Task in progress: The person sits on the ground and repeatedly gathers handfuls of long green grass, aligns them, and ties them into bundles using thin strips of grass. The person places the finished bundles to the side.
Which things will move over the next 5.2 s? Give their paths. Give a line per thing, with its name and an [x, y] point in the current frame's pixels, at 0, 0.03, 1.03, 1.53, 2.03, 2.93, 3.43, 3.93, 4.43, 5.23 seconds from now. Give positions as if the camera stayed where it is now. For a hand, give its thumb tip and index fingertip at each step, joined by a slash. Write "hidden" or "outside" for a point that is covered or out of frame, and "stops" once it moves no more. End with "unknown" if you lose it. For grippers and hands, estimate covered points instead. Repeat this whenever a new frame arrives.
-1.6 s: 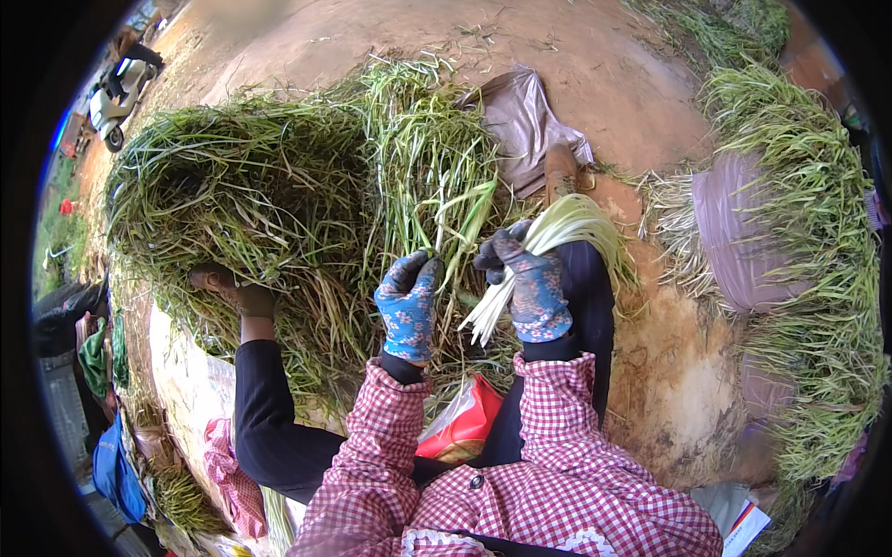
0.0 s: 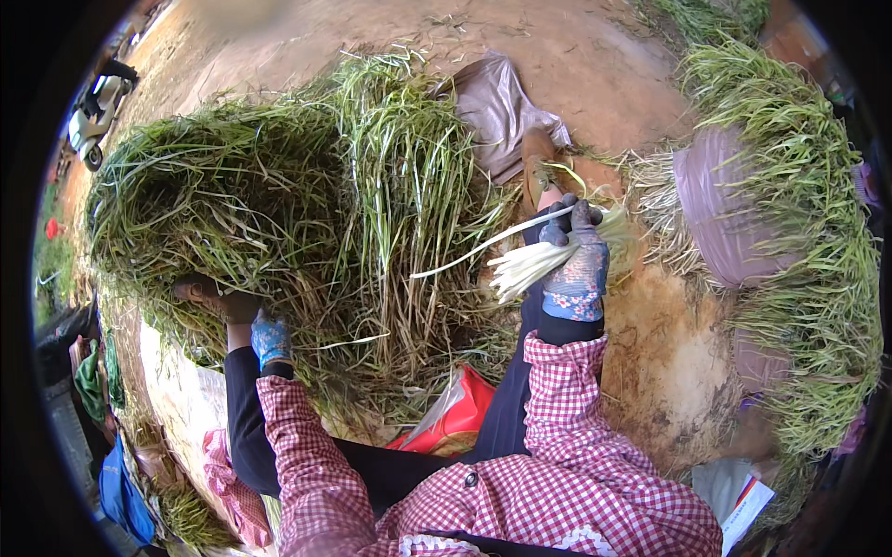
bunch of pale peeled stalks: [555, 252] [551, 253] [517, 248] [492, 245] [492, 239] [482, 227] [501, 235] [481, 234] [521, 250] [479, 233]
single long green stalk: [509, 231] [505, 234] [472, 234] [430, 221] hidden hidden hidden hidden hidden hidden
single long green stalk: hidden hidden hidden hidden hidden [419, 210] [471, 218] [463, 206] [477, 228] [411, 201]
left hand: [275, 318]/[270, 311] [280, 319]/[267, 311] [347, 303]/[336, 282] [380, 293]/[377, 279] [357, 255]/[356, 256] [405, 275]/[400, 260] [368, 277]/[368, 274] [420, 270]/[415, 256] [286, 298]/[292, 296] [365, 295]/[367, 284]
right hand: [580, 204]/[582, 209] [574, 204]/[579, 209] [523, 202]/[536, 200] [478, 211]/[486, 204] [496, 200]/[490, 194] [438, 238]/[449, 231] [468, 221]/[485, 214] [443, 231]/[462, 222] [530, 209]/[549, 210] [456, 222]/[464, 206]

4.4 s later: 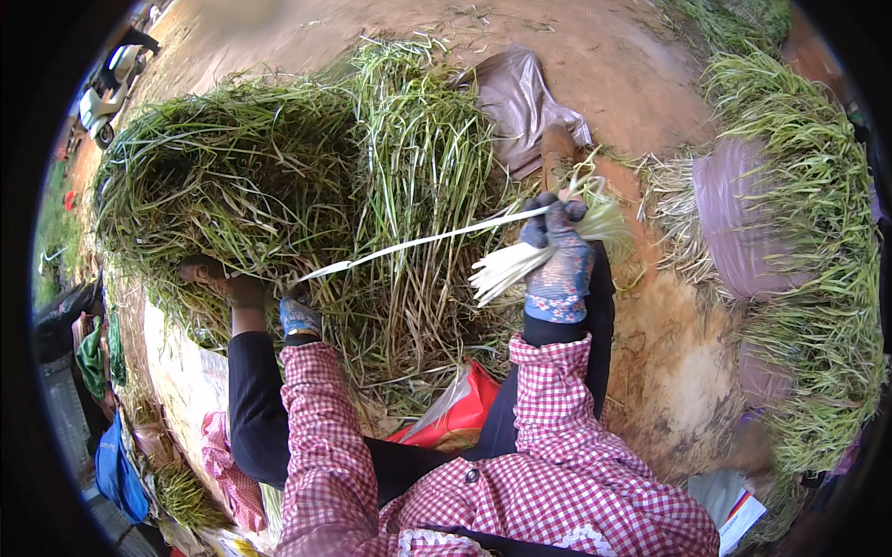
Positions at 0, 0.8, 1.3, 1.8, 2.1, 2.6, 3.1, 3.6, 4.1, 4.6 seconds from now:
bunch of pale peeled stalks: [541, 249] [498, 230] [489, 228] [504, 230] [500, 231] [495, 230] [510, 229] [503, 232] [492, 228] [490, 229]
single long green stalk: [495, 223] [429, 192] hidden hidden hidden hidden hidden hidden hidden hidden
single long green stalk: hidden hidden hidden hidden hidden [377, 192] [465, 233] [465, 216] [406, 189] [415, 215]
left hand: [294, 283]/[300, 281] [376, 286]/[379, 274] [413, 267]/[402, 257] [453, 339]/[453, 318] [399, 248]/[392, 252] [397, 295]/[393, 275] [417, 268]/[414, 264] [379, 272]/[370, 256] [405, 219]/[409, 212] [403, 221]/[411, 209]
right hand: [553, 208]/[572, 211] [475, 217]/[484, 201] [452, 225]/[463, 217] [473, 216]/[487, 211] [470, 217]/[485, 212] [461, 222]/[475, 217] [465, 228]/[487, 222] [462, 222]/[483, 216] [446, 231]/[460, 231] [441, 236]/[459, 223]

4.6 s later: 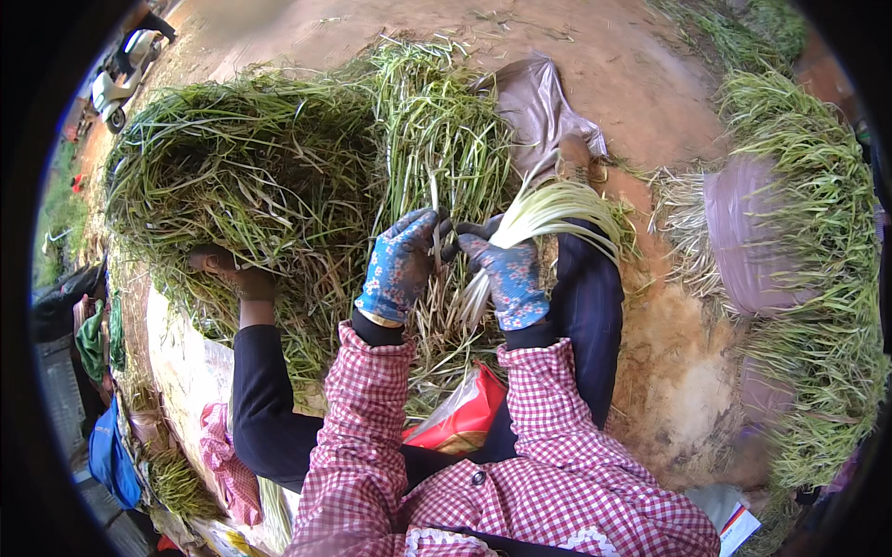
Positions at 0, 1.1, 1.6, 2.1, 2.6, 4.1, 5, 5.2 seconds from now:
bunch of pale peeled stalks: [510, 234] [571, 255] [556, 252] [553, 255] [560, 258] [501, 247] [536, 238] [550, 243]
single long green stalk: [436, 216] [533, 225] [525, 227] [520, 226] [504, 242] hidden hidden hidden
single long green stalk: hidden hidden hidden hidden hidden [389, 197] [488, 229] [484, 240]
left hand: [425, 221]/[432, 210] [295, 272]/[293, 271] [500, 266]/[496, 227] [464, 243]/[463, 232] [341, 268]/[351, 264] [365, 265]/[364, 251] [420, 272]/[415, 267] [355, 279]/[354, 281]
right hand: [461, 239]/[479, 226] [587, 213]/[599, 221] [555, 213]/[574, 217] [553, 215]/[572, 222] [580, 213]/[588, 219] [505, 236]/[500, 219] [489, 232]/[511, 227] [515, 222]/[537, 218]

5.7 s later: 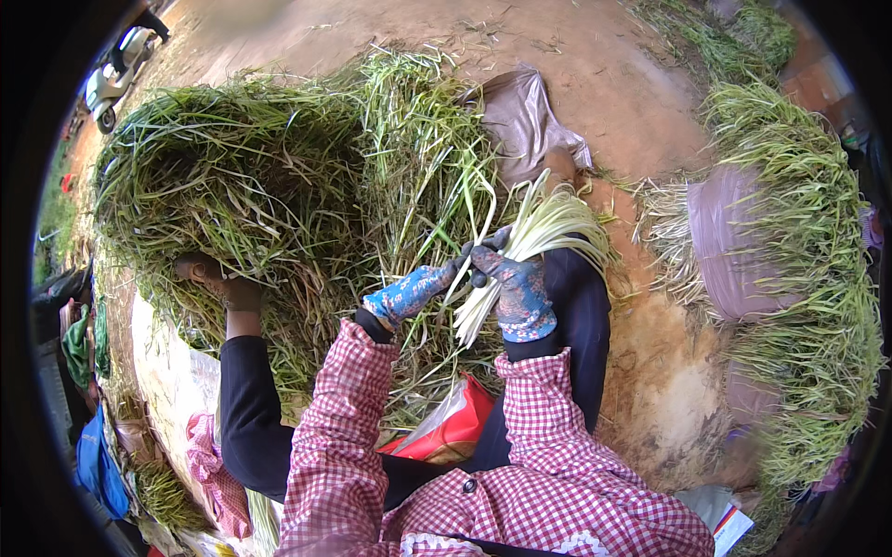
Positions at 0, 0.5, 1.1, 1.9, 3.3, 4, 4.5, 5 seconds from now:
bunch of pale peeled stalks: [519, 251] [527, 250] [552, 265] [547, 269] [537, 253] [540, 263] [539, 261] [535, 252]
single long green stalk: [477, 244] [484, 250] [517, 257] [517, 265] [499, 261] [501, 259] [506, 257] [489, 266]
left hand: [453, 265]/[465, 276] [448, 242]/[470, 235] [330, 320]/[316, 312] [444, 319]/[443, 314] [460, 301]/[459, 276] [397, 290]/[415, 284] [450, 307]/[447, 286] [447, 306]/[452, 297]
right hand: [476, 250]/[495, 239] [489, 240]/[498, 237] [572, 225]/[577, 222] [562, 229]/[574, 231] [520, 237]/[538, 234] [535, 235]/[551, 235] [540, 233]/[549, 231] [499, 241]/[516, 232]

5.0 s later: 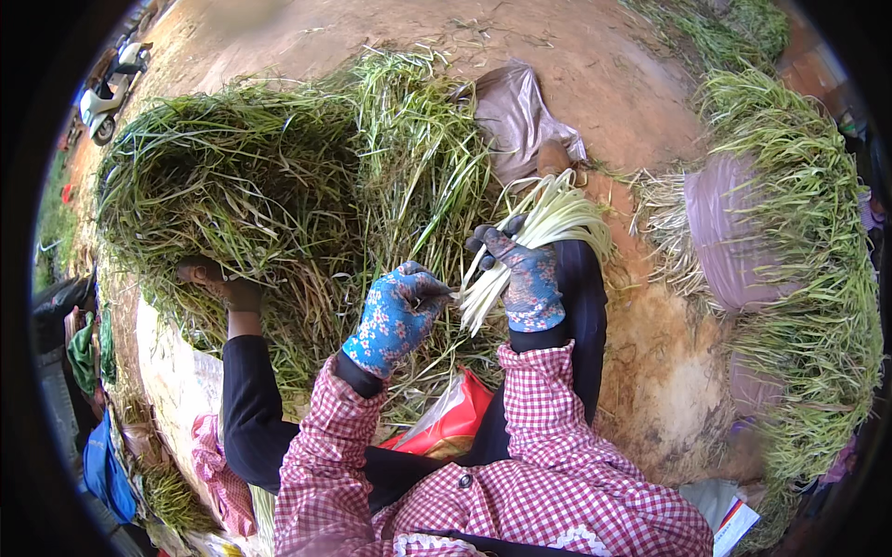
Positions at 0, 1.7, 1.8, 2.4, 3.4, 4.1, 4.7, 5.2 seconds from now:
bunch of pale peeled stalks: [524, 244] [512, 258] [513, 258] [513, 253] [576, 274] [508, 266] [483, 242] [487, 242]
single long green stalk: hidden hidden hidden hidden hidden [360, 261] [426, 253] [444, 236]
left hand: [438, 299]/[443, 290] [404, 254]/[392, 212] [414, 258]/[412, 218] [398, 275]/[395, 260] [386, 225]/[383, 219] [371, 319]/[362, 296] [440, 293]/[427, 283] [445, 258]/[446, 243]
right hand: [488, 234]/[504, 224] [521, 243]/[529, 222] [521, 242]/[530, 222] [507, 233]/[502, 213] [632, 271]/[632, 239] [516, 261]/[520, 239] [444, 259]/[455, 247] [447, 254]/[460, 239]

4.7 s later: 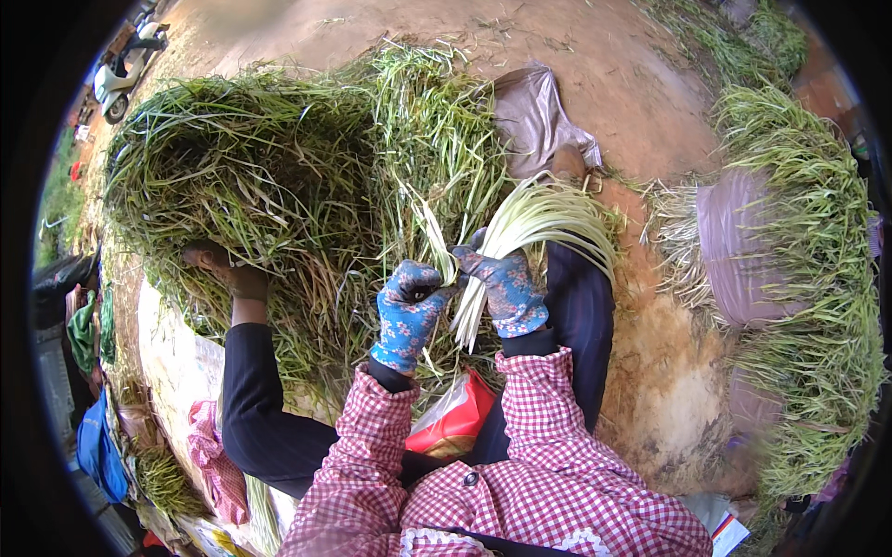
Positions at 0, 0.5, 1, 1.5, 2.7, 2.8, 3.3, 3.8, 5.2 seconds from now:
bunch of pale peeled stalks: [499, 244] [502, 244] [540, 247] [530, 245] [557, 268] [547, 266] [551, 263] [534, 251] [533, 258]
single long green stalk: [440, 251] [459, 235] [477, 242] [470, 241] [501, 246] [501, 243] [487, 228] [493, 248] [501, 249]
left hand: [452, 292]/[439, 282] [459, 258]/[461, 242] [391, 256]/[392, 257] [359, 243]/[355, 237] [301, 256]/[281, 245] [344, 245]/[327, 226] [393, 287]/[396, 267] [436, 295]/[435, 278] [374, 275]/[357, 251]
right hand: [458, 259]/[470, 247] [462, 253]/[475, 239] [508, 233]/[528, 228] [495, 235]/[515, 227] [569, 223]/[583, 224] [560, 224]/[574, 223] [556, 223]/[570, 220] [514, 227]/[526, 221] [535, 223]/[545, 219]

